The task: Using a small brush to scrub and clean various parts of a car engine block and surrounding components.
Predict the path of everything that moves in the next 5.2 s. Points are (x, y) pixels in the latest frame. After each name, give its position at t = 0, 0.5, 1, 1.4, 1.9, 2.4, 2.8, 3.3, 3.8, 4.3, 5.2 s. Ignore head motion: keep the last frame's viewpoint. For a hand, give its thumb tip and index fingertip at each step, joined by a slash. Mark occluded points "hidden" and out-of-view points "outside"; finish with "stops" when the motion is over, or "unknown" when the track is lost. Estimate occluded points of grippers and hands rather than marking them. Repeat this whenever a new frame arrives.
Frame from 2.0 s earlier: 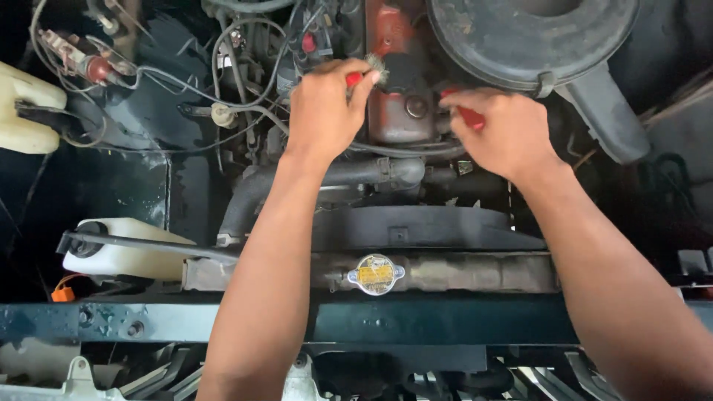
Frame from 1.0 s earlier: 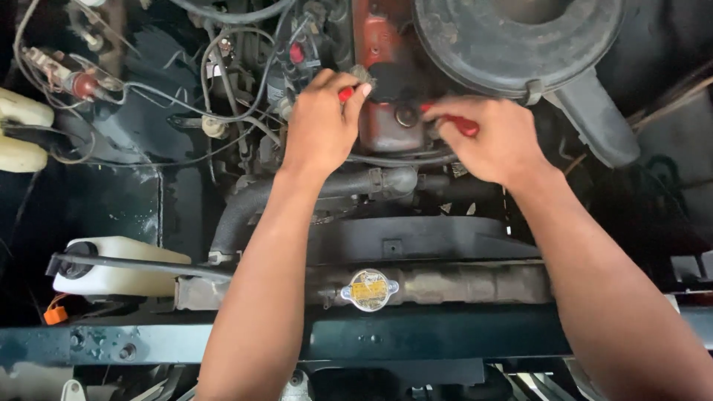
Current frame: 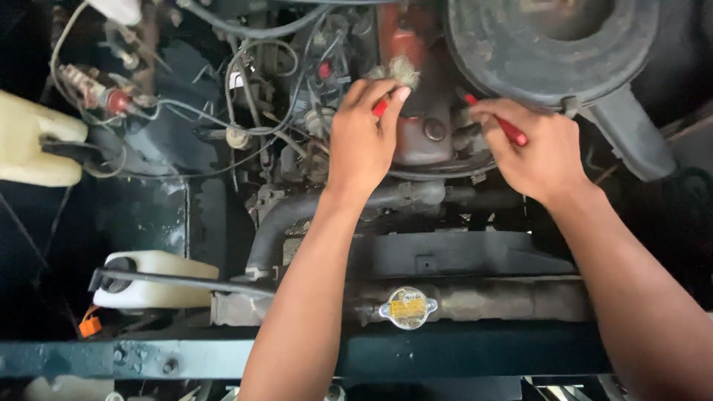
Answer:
pale-bristled brush with red-tipped handle: (392, 92) (393, 88) (400, 94) (396, 96) (401, 96) (391, 91) (387, 88) (379, 83) (376, 74) (360, 78) (366, 78)
red brush with black bristles: (486, 114) (467, 126) (470, 123) (476, 116) (473, 125) (447, 150) (460, 142) (461, 132) (434, 150) (380, 146) (378, 137)
left hand: (399, 93)/(404, 86) (406, 87)/(405, 83) (409, 92)/(409, 89) (408, 94)/(407, 91) (406, 96)/(408, 93) (395, 91)/(401, 89) (393, 89)/(398, 85) (384, 83)/(389, 78) (383, 80)/(389, 70) (369, 72)/(370, 66) (367, 66)/(378, 68)
right hand: (495, 121)/(474, 112) (466, 137)/(449, 127) (466, 130)/(447, 122) (477, 120)/(453, 113) (476, 127)/(456, 125) (453, 154)/(436, 148) (466, 146)/(446, 149) (459, 144)/(444, 134) (432, 172)/(427, 151) (392, 164)/(389, 152) (382, 149)/(372, 143)

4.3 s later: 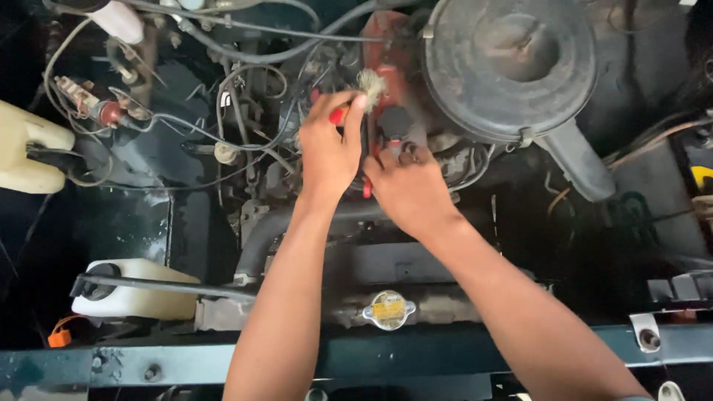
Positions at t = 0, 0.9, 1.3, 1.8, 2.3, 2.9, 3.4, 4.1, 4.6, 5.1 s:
pale-bristled brush with red-tipped handle: (355, 102) (360, 103) (362, 103) (365, 105) (365, 106) (370, 110) (414, 149) (384, 128) (382, 131) (393, 118)
red brush with black bristles: (369, 164) (367, 155) (409, 119) (418, 131) (427, 133) (441, 134) (490, 123) (442, 164) (441, 168) (435, 175)
left hand: (364, 98)/(364, 92) (363, 92)/(371, 95) (365, 102)/(371, 105) (370, 107)/(376, 100) (370, 107)/(376, 106) (379, 107)/(379, 103) (409, 155)/(420, 151) (392, 138)/(397, 132) (384, 144)/(394, 139) (398, 129)/(400, 121)
right hand: (379, 180)/(377, 169) (370, 166)/(362, 160) (409, 133)/(399, 124) (421, 131)/(408, 137) (421, 134)/(409, 137) (436, 139)/(419, 142) (494, 139)/(467, 128) (440, 173)/(439, 176) (436, 180)/(438, 176) (434, 179)/(440, 187)

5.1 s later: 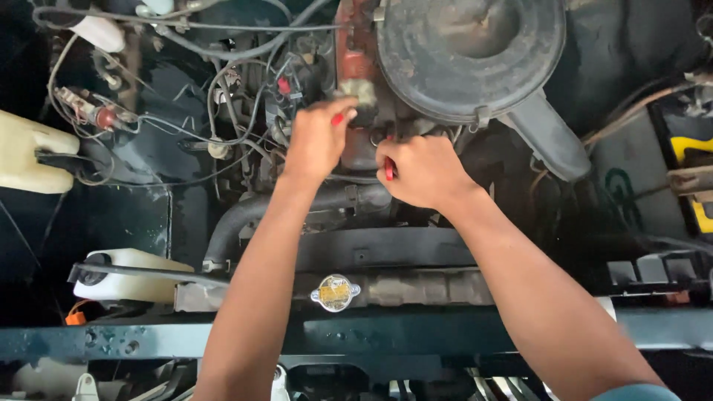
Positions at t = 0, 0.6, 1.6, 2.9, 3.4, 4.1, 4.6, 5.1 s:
pale-bristled brush with red-tipped handle: (349, 105) (363, 88) (352, 80) (351, 103) (338, 102) (336, 111) stops
red brush with black bristles: (389, 159) (391, 160) (388, 163) (385, 163) (389, 161) (400, 126) (387, 141) (407, 131)
left hand: (355, 116)/(357, 108) (352, 95)/(342, 95) (358, 79)/(356, 99) (347, 105)/(351, 109) (339, 111)/(343, 109) (341, 119)/(342, 111) (342, 114)/(346, 109) (344, 118)/(349, 111)
right hand: (388, 164)/(394, 171) (396, 169)/(391, 171) (393, 174)/(387, 176) (391, 172)/(389, 174) (389, 170)/(394, 171) (395, 121)/(381, 117) (410, 126)/(388, 136) (401, 130)/(388, 124)

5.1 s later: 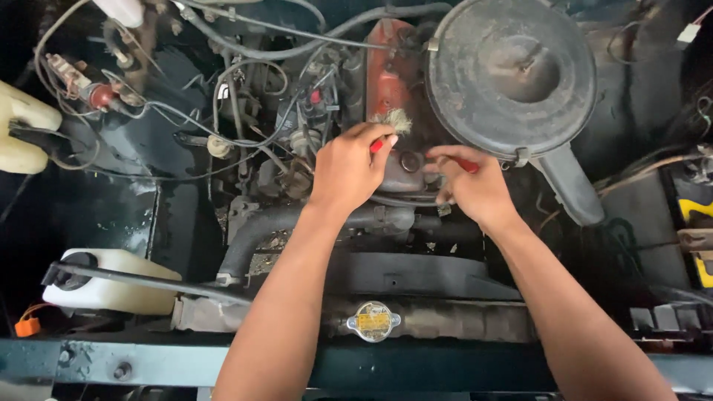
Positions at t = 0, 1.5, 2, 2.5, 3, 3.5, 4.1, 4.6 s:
red brush with black bristles: (449, 163) (450, 153) (439, 159) (449, 158) (452, 155) (436, 164) (442, 184) (447, 185)
left hand: (389, 141)/(393, 135) (391, 139)/(392, 137) (392, 140)/(393, 135) (390, 136)/(393, 130) (385, 135)/(386, 121) (388, 136)/(391, 116) (387, 136)/(388, 121) (382, 134)/(384, 122)
right hand: (445, 161)/(429, 153) (446, 149)/(437, 143) (431, 151)/(431, 156) (446, 145)/(434, 156) (449, 140)/(433, 151) (430, 156)/(426, 155) (441, 185)/(424, 185) (443, 186)/(442, 191)

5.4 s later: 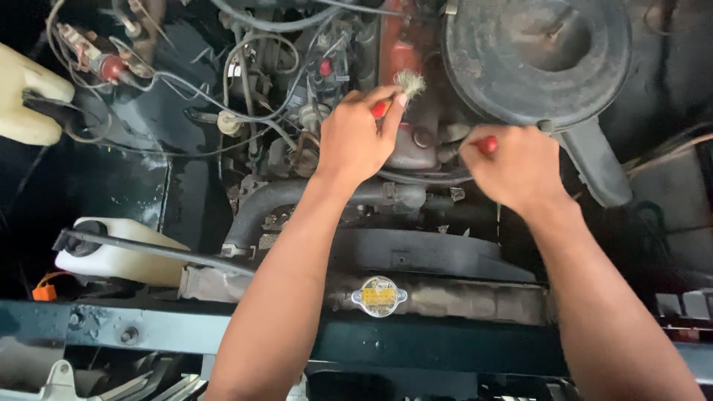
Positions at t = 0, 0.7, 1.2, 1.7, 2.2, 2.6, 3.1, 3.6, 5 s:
pale-bristled brush with red-tipped handle: (394, 97) (368, 101) (378, 113) (381, 114) (384, 114) (382, 114) (374, 93) (375, 95) (380, 90)
red brush with black bristles: (472, 146) (431, 150) (449, 135) (458, 133) (459, 134) (452, 145) (410, 166) (459, 147) (429, 148)
left hand: (399, 103)/(400, 95) (372, 97)/(373, 100) (383, 112)/(385, 117) (386, 112)/(383, 124) (389, 112)/(387, 125) (388, 112)/(385, 125) (381, 88)/(380, 94) (384, 94)/(380, 97) (389, 95)/(388, 88)
right hand: (471, 151)/(468, 153) (434, 158)/(421, 153) (445, 140)/(435, 137) (455, 130)/(444, 125) (461, 128)/(449, 133) (456, 138)/(439, 147) (416, 180)/(397, 171) (453, 150)/(450, 145) (429, 159)/(419, 159)

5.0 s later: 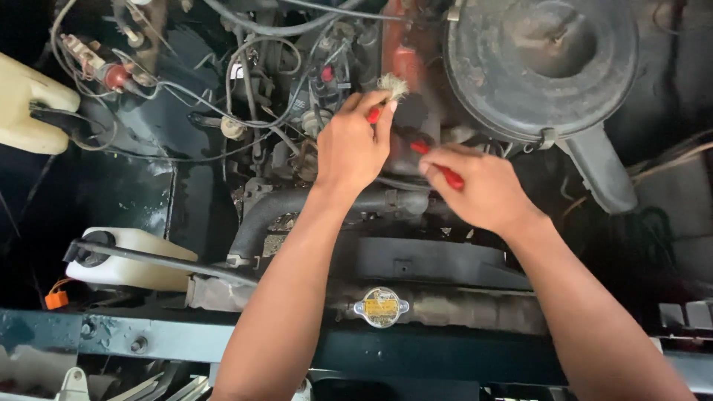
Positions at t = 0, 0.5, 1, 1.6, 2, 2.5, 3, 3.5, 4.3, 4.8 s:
pale-bristled brush with red-tipped handle: (383, 101) (369, 104) (409, 128) (405, 125) (393, 119) (384, 146) (400, 138) (411, 107) (393, 106) (405, 122)
red brush with black bristles: (431, 159) (419, 172) (416, 172) (418, 173) (419, 171) (418, 171) (417, 171) (417, 172) (416, 171) (442, 155)
left hand: (392, 107)/(391, 98) (376, 110)/(377, 103) (410, 143)/(419, 137) (408, 138)/(418, 132) (393, 134)/(403, 129) (380, 150)/(382, 150) (398, 151)/(409, 145) (419, 117)/(412, 129) (400, 115)/(407, 110) (411, 133)/(417, 128)
right hand: (431, 170)/(422, 169) (422, 185)/(408, 183) (416, 188)/(405, 181) (417, 189)/(408, 184) (419, 189)/(411, 187) (417, 189)/(411, 189) (413, 191)/(407, 187) (409, 191)/(410, 191) (409, 191)/(413, 193) (440, 162)/(438, 159)

